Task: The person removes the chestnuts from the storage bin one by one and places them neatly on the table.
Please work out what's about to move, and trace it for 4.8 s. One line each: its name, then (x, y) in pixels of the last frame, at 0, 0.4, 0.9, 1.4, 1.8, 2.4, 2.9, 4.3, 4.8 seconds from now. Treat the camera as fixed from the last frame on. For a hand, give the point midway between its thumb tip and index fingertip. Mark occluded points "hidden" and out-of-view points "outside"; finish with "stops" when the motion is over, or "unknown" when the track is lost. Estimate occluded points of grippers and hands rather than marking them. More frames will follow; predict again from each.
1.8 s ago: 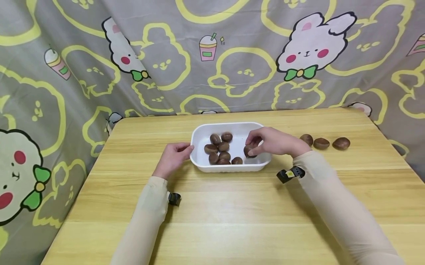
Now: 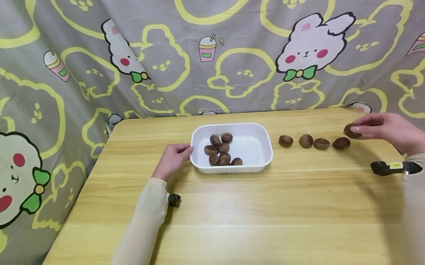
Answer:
brown chestnut: (352, 131) (366, 134) (365, 144) (360, 146) stops
right hand: (356, 129) (368, 131) (368, 142) (364, 145) unknown

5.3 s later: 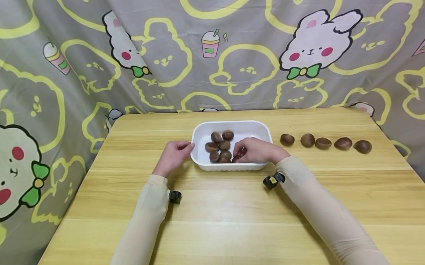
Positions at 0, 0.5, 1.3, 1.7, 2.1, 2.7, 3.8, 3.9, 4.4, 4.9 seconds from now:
brown chestnut: (236, 159) (238, 156) (249, 144) (261, 139) (277, 136) (288, 152) (288, 156) stops
right hand: (236, 162) (236, 157) (246, 145) (259, 138) (276, 134) (288, 150) (288, 152) (289, 151) (291, 140) (261, 139)

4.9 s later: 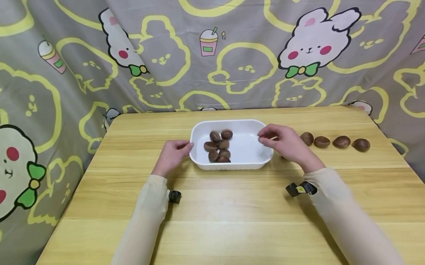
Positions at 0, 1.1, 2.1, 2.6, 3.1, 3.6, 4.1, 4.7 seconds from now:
brown chestnut: (224, 160) (224, 160) (223, 159) (223, 158) (234, 152) (240, 148) (252, 143) (273, 144)
right hand: (260, 138) (224, 159) (220, 163) (223, 159) (232, 151) (240, 144) (252, 140) (274, 139)

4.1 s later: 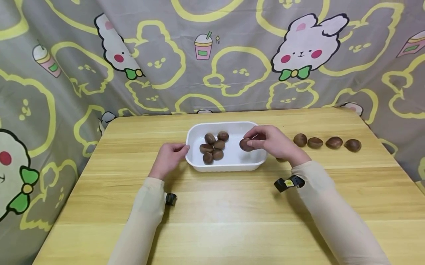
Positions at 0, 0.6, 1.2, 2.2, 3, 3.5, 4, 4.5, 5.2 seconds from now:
brown chestnut: (246, 144) (267, 145) (295, 149) (299, 156) (302, 155) stops
right hand: (247, 141) (268, 141) (297, 146) (300, 152) (304, 145) (288, 136) (252, 140) (224, 150) (215, 155)

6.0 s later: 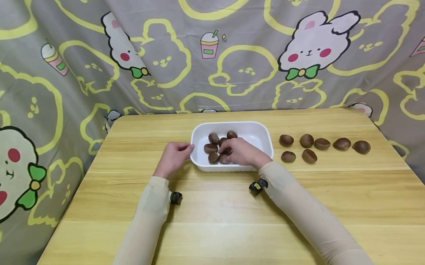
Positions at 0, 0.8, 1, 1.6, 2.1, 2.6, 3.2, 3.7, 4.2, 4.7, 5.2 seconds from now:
brown chestnut: (224, 158) (231, 151) (236, 148) (255, 139) (277, 135) (299, 138) (317, 150) (326, 157) (325, 160) stops
right hand: (220, 159) (229, 151) (234, 148) (254, 138) (276, 133) (299, 137) (318, 147) (327, 155) (325, 157) (327, 157) (329, 144)

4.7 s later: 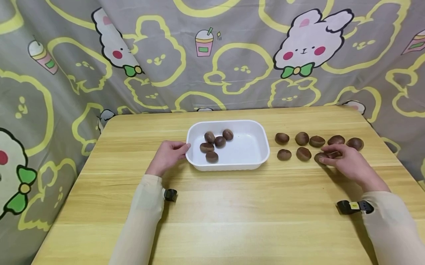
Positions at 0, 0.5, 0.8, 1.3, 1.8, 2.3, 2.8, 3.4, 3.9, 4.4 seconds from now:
brown chestnut: (212, 157) (212, 157) (212, 157) (212, 157) (212, 157) (212, 156) (212, 157) (213, 158) (231, 147) (245, 139)
right hand: (322, 154) (324, 142) (303, 134) (248, 142) (220, 151) (211, 155) (212, 157) (214, 157) (230, 146) (245, 137)

